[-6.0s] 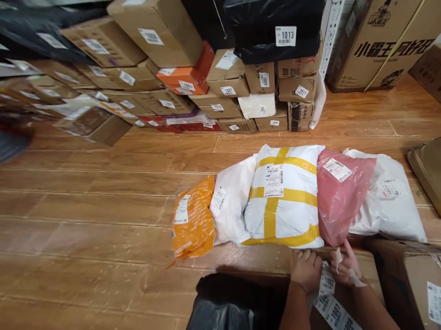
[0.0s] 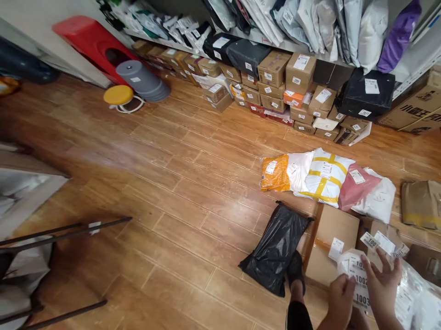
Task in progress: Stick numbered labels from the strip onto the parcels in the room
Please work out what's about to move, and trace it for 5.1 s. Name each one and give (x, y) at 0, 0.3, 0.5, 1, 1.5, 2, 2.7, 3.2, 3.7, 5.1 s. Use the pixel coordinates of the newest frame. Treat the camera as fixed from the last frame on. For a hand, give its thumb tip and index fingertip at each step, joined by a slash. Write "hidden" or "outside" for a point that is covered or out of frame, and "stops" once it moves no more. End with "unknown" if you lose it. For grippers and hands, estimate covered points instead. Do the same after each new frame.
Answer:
strip of white numbered labels: (356, 278) (352, 283) (344, 270) outside outside outside (383, 318) (394, 286) (372, 244) (360, 237)
single white numbered label: (369, 240) (364, 250) (356, 257) (379, 316) outside outside (422, 310) (437, 296) (406, 251) (378, 233)
left hand: (357, 279)/(352, 289) (355, 271)/(350, 279) (345, 272)/(343, 271) (364, 313)/(356, 300) outside outside outside/(384, 306) (406, 291)/(385, 277) (381, 250)/(383, 252) (376, 237)/(364, 228)
right hand: (362, 256)/(395, 253) (357, 271)/(391, 259) (355, 287)/(385, 268) outside/(410, 328) outside outside outside/(419, 321) (419, 302)/(439, 303) (385, 254)/(408, 261) (382, 232)/(383, 240)

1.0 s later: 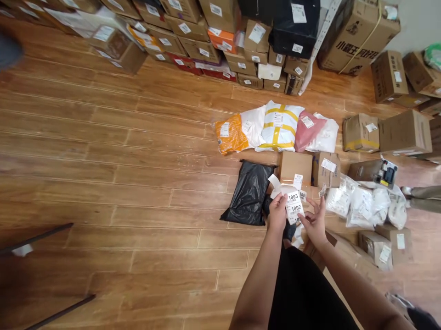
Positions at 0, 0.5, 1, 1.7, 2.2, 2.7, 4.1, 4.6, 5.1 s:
strip of white numbered labels: (293, 204) (308, 224) (296, 226) (304, 194) (314, 178) (305, 161) (295, 158) (301, 157) (313, 204)
single white numbered label: (302, 195) (352, 218) (314, 201) (326, 182) (337, 174) (326, 159) (306, 151) (305, 158) (323, 211)
left hand: (289, 194)/(289, 192) (309, 222)/(299, 215) (296, 227)/(291, 212) (312, 199)/(306, 190) (319, 177)/(312, 177) (309, 162)/(312, 164) (304, 153)/(301, 153) (308, 161)/(302, 155) (321, 215)/(321, 208)
right hand: (299, 214)/(321, 195) (339, 230)/(358, 215) (302, 224)/(316, 207) (315, 193)/(326, 190) (326, 180)/(339, 178) (312, 164)/(328, 164) (308, 148)/(310, 155) (307, 151)/(311, 161) (324, 210)/(323, 213)

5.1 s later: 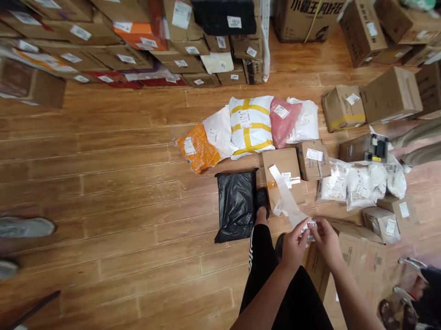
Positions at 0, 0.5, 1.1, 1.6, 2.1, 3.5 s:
strip of white numbered labels: (298, 218) outside hidden hidden hidden hidden
single white numbered label: (311, 225) outside hidden hidden hidden hidden
left hand: (308, 231)/(309, 219) outside unknown
right hand: (310, 227)/(311, 225) outside unknown

